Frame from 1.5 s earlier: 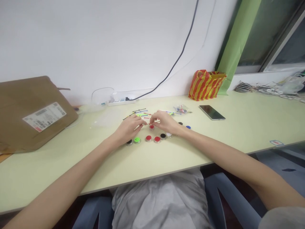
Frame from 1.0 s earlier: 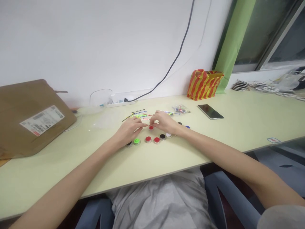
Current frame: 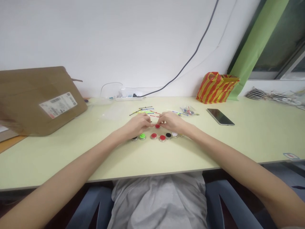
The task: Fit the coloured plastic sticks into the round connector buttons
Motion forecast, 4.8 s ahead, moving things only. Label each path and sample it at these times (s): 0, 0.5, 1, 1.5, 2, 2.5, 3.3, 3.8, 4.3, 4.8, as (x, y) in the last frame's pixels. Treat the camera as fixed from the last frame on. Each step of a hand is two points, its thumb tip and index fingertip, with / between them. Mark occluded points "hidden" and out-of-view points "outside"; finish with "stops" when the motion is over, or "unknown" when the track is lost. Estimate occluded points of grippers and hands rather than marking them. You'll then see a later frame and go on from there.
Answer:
red round connector button: (157, 126) (157, 126) (157, 126) (157, 125) (157, 126) (158, 125) (175, 120) (175, 118) (175, 118) hidden
red plastic stick: (155, 124) (155, 124) (155, 124) (155, 124) (155, 125) (156, 124) (174, 119) (175, 117) (175, 117) hidden
black round connector button: (187, 124) (187, 124) (187, 124) (187, 124) (187, 124) (187, 124) (187, 124) (187, 124) (184, 123) (166, 123)
left hand: (151, 125)/(155, 129) (150, 126)/(153, 131) (151, 126)/(155, 129) (150, 124)/(155, 127) (151, 126)/(154, 130) (149, 122)/(155, 122) (149, 121)/(154, 121) (149, 122)/(153, 123) (149, 122)/(153, 123) (146, 121)/(151, 122)
right hand: (160, 125)/(158, 127) (161, 125)/(159, 128) (160, 125)/(160, 128) (160, 124)/(158, 126) (160, 126)/(160, 128) (158, 123)/(158, 124) (176, 121)/(175, 120) (187, 124)/(186, 120) (186, 126)/(186, 124) (170, 126)/(170, 127)

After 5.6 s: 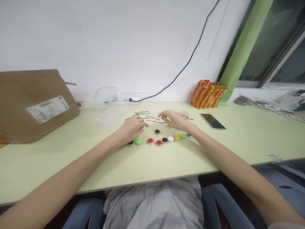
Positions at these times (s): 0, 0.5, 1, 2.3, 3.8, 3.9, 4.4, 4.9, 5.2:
black round connector button: (157, 132) (157, 132) (157, 132) (157, 132) (156, 132) (157, 131) (162, 112) (169, 127) (170, 127)
black plastic stick: (144, 125) (144, 125) (143, 125) (154, 125) (153, 129) (154, 130) (162, 111) (168, 125) (170, 125)
left hand: (143, 127)/(149, 128) (136, 123)/(142, 124) (137, 124)/(136, 127) (150, 126)/(152, 127) (151, 131)/(152, 136) (151, 132)/(151, 137) (144, 118)/(154, 116) (143, 122)/(151, 123) (140, 121)/(146, 123)
right hand: (165, 119)/(158, 119) (163, 121)/(157, 122) (162, 122)/(156, 123) (154, 124)/(156, 127) (156, 132)/(159, 132) (157, 133)/(159, 133) (163, 114)/(163, 115) (170, 128)/(170, 127) (170, 123)/(167, 121)

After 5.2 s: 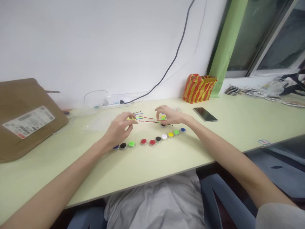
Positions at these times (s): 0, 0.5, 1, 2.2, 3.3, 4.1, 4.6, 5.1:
black round connector button: (163, 125) (163, 125) (163, 125) (163, 125) (154, 113) (144, 119) (146, 114) (140, 122)
black plastic stick: (163, 123) (163, 123) (163, 123) (163, 124) (153, 112) (144, 118) (145, 113) (141, 120)
clear plastic bag: (98, 123) (98, 123) (97, 121) (116, 114) (130, 119) (136, 122) (133, 121) (132, 123)
left hand: (131, 123)/(138, 124) (111, 121)/(110, 115) (110, 122)/(106, 117) (114, 121)/(119, 120) (125, 123)/(132, 116) (133, 131)/(145, 116) (137, 126)/(144, 115) (142, 129)/(145, 117)
right hand: (162, 122)/(159, 120) (163, 115)/(159, 114) (164, 113)/(160, 113) (164, 122)/(166, 121) (158, 111)/(158, 114) (147, 115)/(145, 118) (152, 111)/(149, 115) (143, 119)/(146, 118)

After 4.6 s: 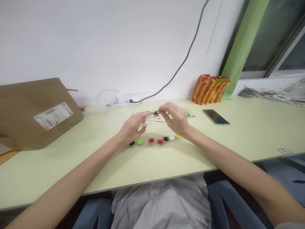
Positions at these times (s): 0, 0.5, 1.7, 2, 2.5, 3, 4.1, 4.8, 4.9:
black round connector button: (156, 113) (150, 121) (141, 123) (140, 123) (147, 113) (149, 115) (136, 117) (139, 121) (138, 121)
black plastic stick: (155, 112) (151, 119) hidden hidden (149, 111) (151, 112) (139, 114) (142, 119) (142, 119)
clear plastic bag: (149, 119) (147, 121) (147, 119) (147, 119) (150, 112) (151, 111) (144, 111) (149, 117) (149, 117)
left hand: (146, 125)/(153, 114) (151, 128)/(154, 116) (148, 123)/(148, 120) (148, 124)/(148, 120) (138, 120)/(144, 110) (146, 119)/(150, 117) (141, 119)/(142, 114) (142, 124)/(144, 118) (142, 124)/(143, 116)
right hand: (162, 111)/(158, 114) (153, 118)/(155, 117) (152, 118)/(150, 119) (149, 125)/(147, 127) (162, 109)/(157, 113) (161, 108)/(161, 108) (164, 111)/(158, 109) (180, 123)/(179, 122) (179, 122)/(178, 123)

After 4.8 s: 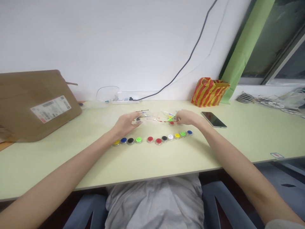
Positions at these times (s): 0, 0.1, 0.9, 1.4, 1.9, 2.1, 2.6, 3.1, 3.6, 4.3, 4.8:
red round connector button: (172, 123) (170, 122) (156, 113) (146, 119) (136, 115) (138, 117) (141, 120) (144, 125) (145, 126) (142, 120) (141, 120)
red plastic stick: (171, 122) (169, 120) (155, 112) (149, 117) (139, 112) (139, 116) (143, 119) (148, 123) (146, 125) (144, 118) (143, 118)
black round connector button: (138, 119) (137, 119) (138, 120) (139, 121) hidden hidden hidden (147, 131) hidden hidden hidden
black plastic stick: (142, 117) (142, 117) (142, 118) hidden hidden hidden hidden (151, 128) (152, 126) (149, 124) (146, 122)
clear plastic bag: (149, 116) (148, 116) (149, 115) (150, 113) (138, 101) (142, 105) (148, 108) (152, 114) (150, 114) (145, 107) (143, 107)
green button with stick: (171, 120) (171, 120) (171, 120) (171, 120) (171, 120) (170, 120) (167, 101) (170, 97) (155, 110) (139, 120) (138, 120)
left hand: (142, 122)/(144, 117) (141, 122)/(143, 115) (141, 123)/(144, 114) (147, 124)/(149, 114) (144, 116)/(138, 108) (146, 120)/(141, 111) (149, 123)/(146, 112) (152, 128)/(150, 113) (152, 131)/(152, 118) (149, 122)/(148, 111) (149, 121)/(147, 112)
right hand: (179, 123)/(178, 123) (177, 122)/(177, 124) (164, 109)/(165, 112) (155, 112)/(159, 115) (174, 114)/(172, 113) (173, 121)/(170, 119) (167, 103)/(170, 103) (172, 96)/(175, 93) (158, 109)/(161, 106) (171, 103)/(164, 98) (177, 116)/(175, 118)

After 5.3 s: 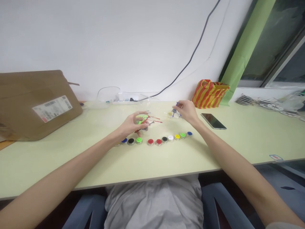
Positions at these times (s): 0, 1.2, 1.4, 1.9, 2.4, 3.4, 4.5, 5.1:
red plastic stick: (144, 120) hidden hidden hidden hidden (137, 112) (144, 117) hidden
clear plastic bag: (144, 109) (150, 112) (149, 113) (148, 116) (148, 115) (134, 103) (146, 108) (150, 114)
green button with stick: (140, 122) (139, 123) (139, 122) (140, 122) (138, 122) (133, 117) (137, 120) (139, 122)
blue button with stick: (174, 111) (153, 114) (156, 113) (148, 121) (159, 111) (132, 113) (139, 116) (142, 121)
yellow button with stick: (170, 114) (144, 130) (144, 130) (144, 130) (144, 130) (149, 129) (171, 98) (163, 105)
left hand: (150, 125)/(149, 114) (150, 127)/(151, 118) (150, 125)/(150, 118) (143, 124)/(150, 114) (144, 125)/(149, 112) (143, 116)/(137, 108) (148, 123)/(146, 111) (146, 125)/(149, 114)
right hand: (174, 107)/(177, 110) (159, 111)/(162, 113) (162, 109)/(160, 112) (155, 118)/(158, 124) (166, 108)/(161, 108) (158, 128)/(147, 129) (170, 99)/(168, 98) (164, 104)/(163, 109)

